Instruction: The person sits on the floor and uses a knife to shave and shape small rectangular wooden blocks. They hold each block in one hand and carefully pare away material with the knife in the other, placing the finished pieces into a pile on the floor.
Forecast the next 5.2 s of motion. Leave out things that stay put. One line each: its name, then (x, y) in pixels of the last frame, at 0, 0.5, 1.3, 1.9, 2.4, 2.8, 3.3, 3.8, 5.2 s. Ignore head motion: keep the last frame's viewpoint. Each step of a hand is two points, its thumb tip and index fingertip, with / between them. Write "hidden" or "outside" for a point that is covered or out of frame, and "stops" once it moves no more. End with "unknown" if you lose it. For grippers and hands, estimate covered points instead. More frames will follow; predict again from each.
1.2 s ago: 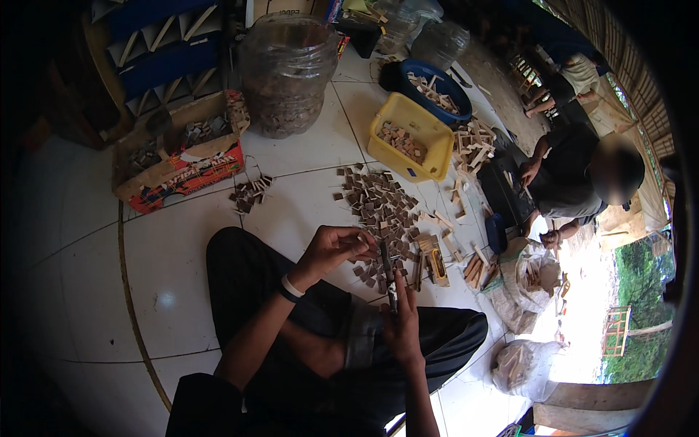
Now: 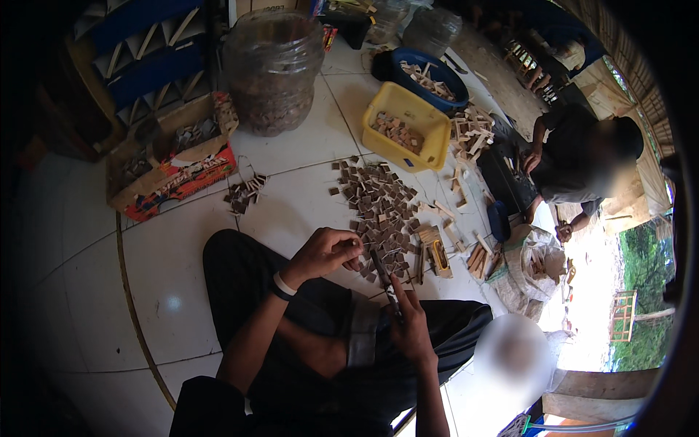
metal cutting tool with dark blade: (387, 283) (383, 278) (375, 291) (381, 290) (382, 286) (382, 286) (383, 287) (404, 292) (402, 306)
small wooden block: (362, 247) (368, 234) (366, 240) (369, 231) (376, 243) (375, 243) (376, 245) (392, 254) (349, 241)
left hand: (360, 249)/(361, 251) (363, 240)/(369, 228) (366, 247)/(377, 231) (361, 241)/(371, 225) (369, 253)/(379, 235) (369, 253)/(379, 235) (372, 255)/(382, 238) (386, 264)/(399, 249) (351, 255)/(353, 246)
right hand: (393, 310)/(396, 273) (384, 308)/(392, 268) (371, 325)/(367, 310) (377, 318)/(381, 293) (375, 317)/(379, 289) (375, 316)/(377, 293) (379, 317)/(373, 306) (381, 319)/(384, 314) (394, 345)/(406, 311)

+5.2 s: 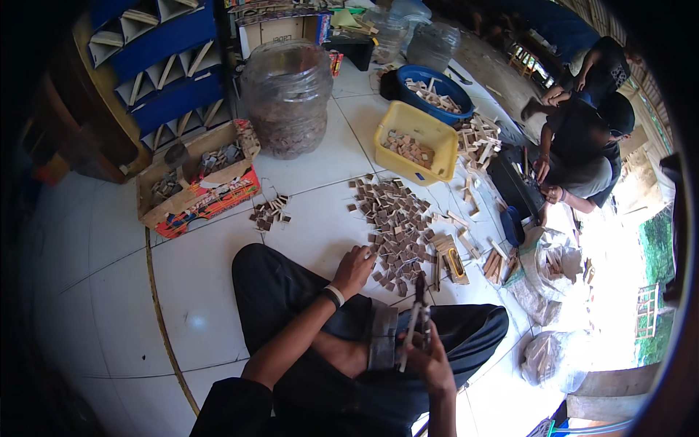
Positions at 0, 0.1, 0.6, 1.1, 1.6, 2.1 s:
metal cutting tool with dark blade: (418, 310) (409, 310) (410, 301) (396, 291) stops
small wooden block: hidden hidden (365, 245) (381, 252) (384, 258) (384, 258)
left hand: (370, 267)/(372, 258) (371, 270)/(372, 261) (364, 240)/(369, 244) (378, 249)/(378, 251) (379, 252)/(378, 255) (379, 251)/(378, 257)
right hand: (412, 347)/(422, 315) (397, 350)/(410, 317) (399, 339)/(416, 307) (386, 330)/(404, 297) stops

